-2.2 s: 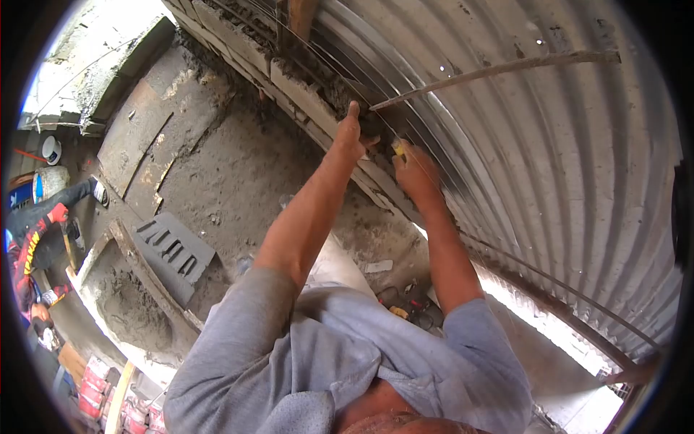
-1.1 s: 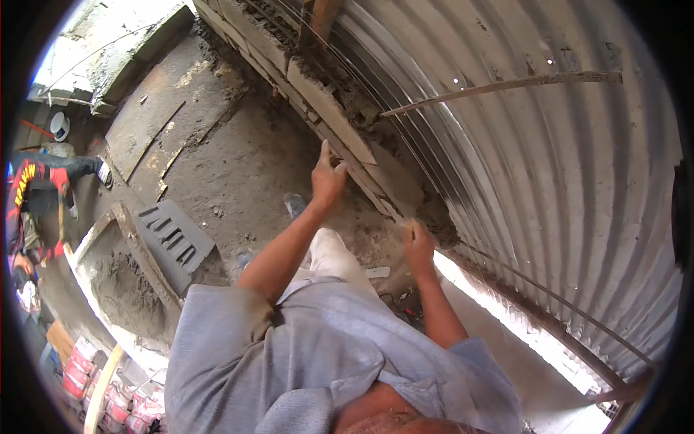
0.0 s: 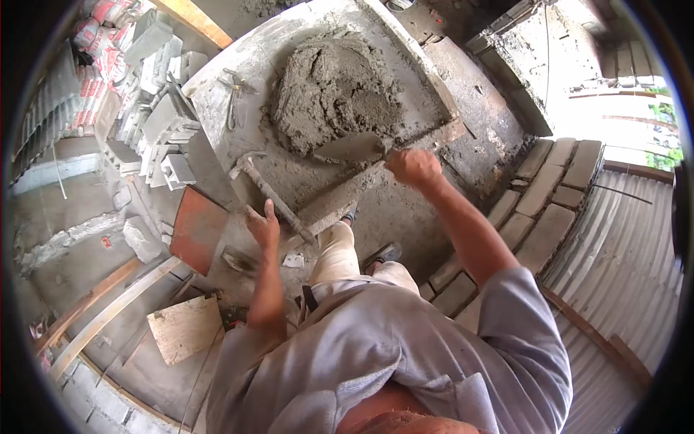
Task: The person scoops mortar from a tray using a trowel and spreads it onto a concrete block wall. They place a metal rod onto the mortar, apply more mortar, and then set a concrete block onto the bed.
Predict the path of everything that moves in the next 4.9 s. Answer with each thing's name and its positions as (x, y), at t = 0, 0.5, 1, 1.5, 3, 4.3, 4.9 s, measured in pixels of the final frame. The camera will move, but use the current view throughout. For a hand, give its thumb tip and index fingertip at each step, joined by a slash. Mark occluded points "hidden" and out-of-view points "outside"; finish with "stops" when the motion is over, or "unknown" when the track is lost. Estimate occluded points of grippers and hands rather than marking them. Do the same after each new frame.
steel trowel with yellow handle: (363, 150) (418, 140) (344, 135) (466, 200) (504, 329) (385, 93) (358, 83)
left hand: (269, 198)/(246, 199) (260, 201)/(241, 202) (254, 201)/(237, 203) (268, 110)/(240, 102) (470, 175)/(459, 156) (272, 215)/(250, 218) (277, 215)/(249, 217)
right hand: (393, 161)/(398, 160) (430, 166)/(429, 161) (354, 147)/(356, 162) (467, 224)/(459, 227) (496, 336)/(491, 338) (380, 113)/(392, 118) (372, 101)/(379, 99)

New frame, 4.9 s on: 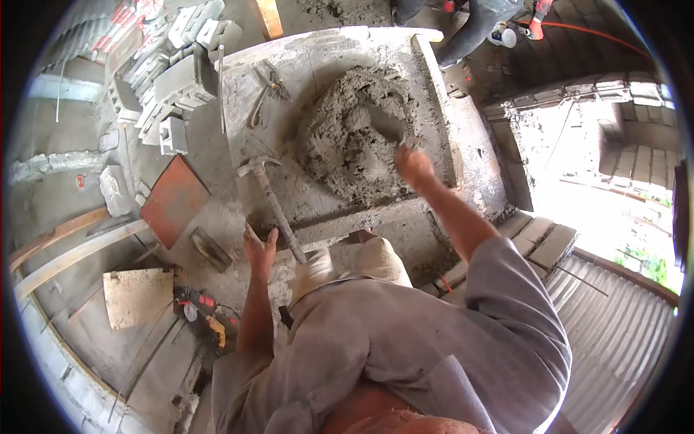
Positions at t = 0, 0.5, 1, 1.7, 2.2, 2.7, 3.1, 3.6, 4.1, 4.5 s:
steel trowel with yellow handle: (390, 130) (365, 169) (440, 147) (391, 176) (490, 284) (467, 368) (471, 376) (479, 367) stops
left hand: (276, 227)/(246, 219) (275, 226)/(242, 220) (275, 225)/(244, 219) (273, 222)/(238, 211) (366, 184)/(339, 151) (465, 288)/(468, 268) (487, 358)/(482, 342) (487, 354)/(481, 355) (463, 349)/(463, 348) (483, 353)/(477, 347)
right hand: (397, 152)/(403, 152) (395, 187)/(393, 184) (448, 166)/(453, 175) (388, 190)/(382, 199) (485, 294)/(474, 301) (463, 373)/(455, 374) (469, 380)/(459, 381) (475, 370)/(479, 370) stops

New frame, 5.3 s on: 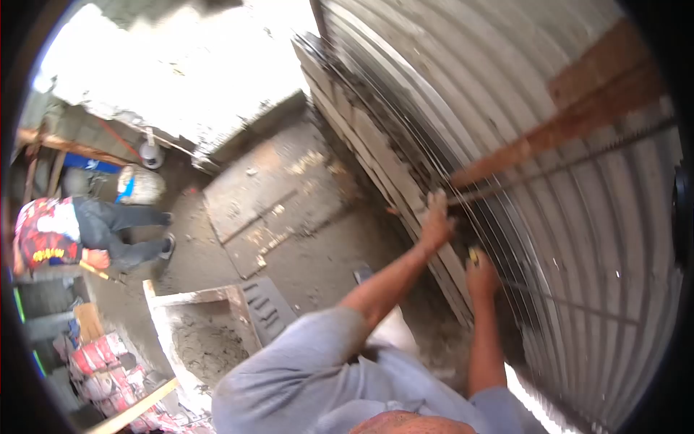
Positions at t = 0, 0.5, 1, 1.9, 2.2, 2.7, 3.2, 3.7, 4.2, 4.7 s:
steel trowel with yellow handle: (471, 247) (469, 286) (225, 284) (193, 359) (197, 376) (201, 326) (216, 361) (221, 334) (384, 218) (428, 200)
left hand: (453, 217)/(442, 190) (400, 252)/(385, 221) (220, 366)/(209, 364) (262, 418)/(267, 424) (264, 417)/(268, 422) (266, 416)/(270, 423) (253, 422)/(256, 431) (182, 377)/(177, 375) (237, 329)/(230, 323) (401, 171)/(391, 171)
right hand: (470, 261)/(478, 249) (454, 321)/(464, 313) (254, 310)/(254, 301) (199, 363)/(201, 353) (201, 378)/(203, 370) (207, 331)/(210, 323) (223, 365)/(224, 361) (231, 343)/(245, 343) (386, 239)/(394, 244) (425, 221)/(438, 201)

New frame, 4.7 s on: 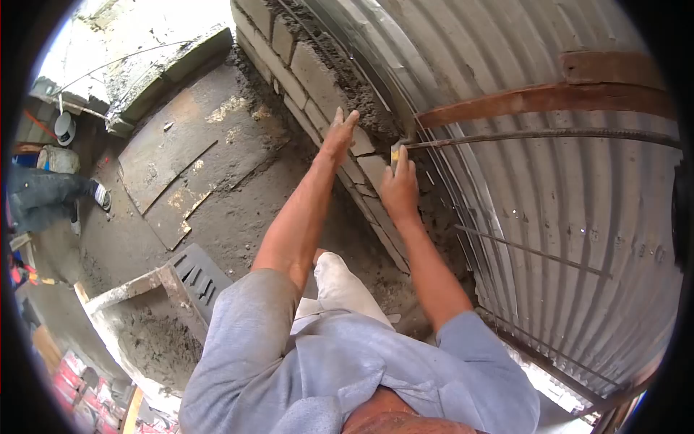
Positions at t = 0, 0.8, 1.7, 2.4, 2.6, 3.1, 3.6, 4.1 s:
steel trowel with yellow handle: (393, 143) (394, 171) (352, 169) (106, 340) (130, 353) (149, 369) (133, 333) (156, 330)
left hand: (359, 110)/(341, 110) (237, 238)/(238, 239) (214, 306)/(219, 296) (233, 414)/(239, 419) (242, 409)/(250, 414) (241, 403)/(250, 410) (271, 402)/(287, 410) (226, 397)/(225, 402)
right hand: (389, 166)/(404, 145) (394, 204)/(401, 193) (361, 211)/(360, 207) (115, 335)/(112, 323) (127, 346)/(126, 338) (161, 365)/(156, 360) (132, 325)/(132, 315) (148, 321)/(147, 314)

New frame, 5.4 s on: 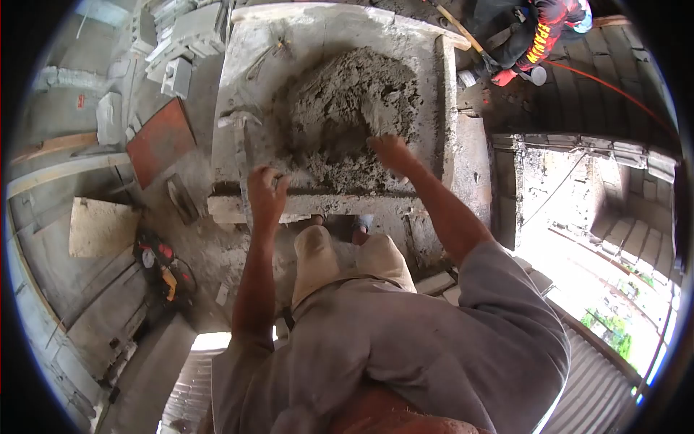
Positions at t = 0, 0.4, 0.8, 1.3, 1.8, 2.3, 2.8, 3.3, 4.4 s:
steel trowel with yellow handle: (354, 141) (385, 155) (473, 275) (472, 369) (463, 369) (458, 353) (474, 179) (368, 68) (420, 141)
left hand: (288, 176)/(279, 164) (275, 158)/(264, 131) (336, 133)/(323, 103) (406, 209)/(400, 182) (436, 226)/(435, 203) (423, 218)/(419, 193) (242, 199)/(210, 199) stops
right hand: (374, 149)/(375, 143) (391, 191)/(386, 188) (448, 296)/(452, 292) (464, 369)/(457, 370) (457, 369)/(459, 371) (445, 360)/(439, 360) (474, 212)/(474, 217) (385, 90)/(390, 93) (428, 167)/(431, 170)

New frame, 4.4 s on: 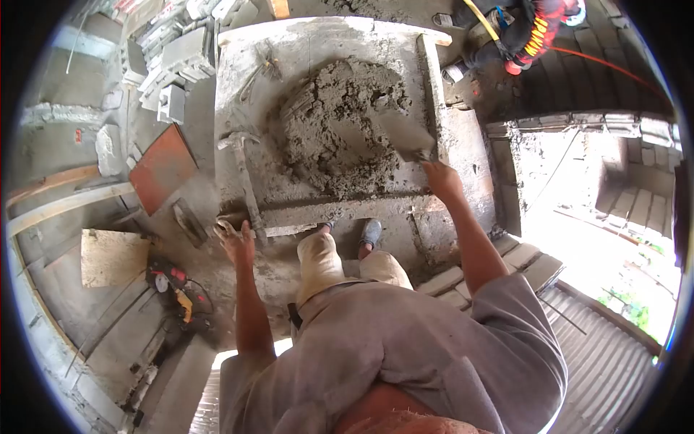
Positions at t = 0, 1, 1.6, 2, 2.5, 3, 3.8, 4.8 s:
steel trowel with yellow handle: (412, 141) (475, 226) (510, 345) (504, 344) (492, 338) (502, 248) (376, 159) (430, 180)
left hand: (246, 219)/(219, 216) (321, 119)/(296, 98) (469, 212)/(462, 190) (476, 230)/(470, 210) (465, 235)/(460, 213) (365, 204)/(342, 183) (240, 210)/(209, 215) (216, 190)/(186, 193)
right hand: (423, 166)/(426, 168) (473, 247)/(460, 255) (504, 349)/(496, 351) (500, 344)/(500, 347) (483, 344)/(478, 345) (489, 277)/(484, 277) (396, 179)/(406, 176) (432, 205)/(426, 211)

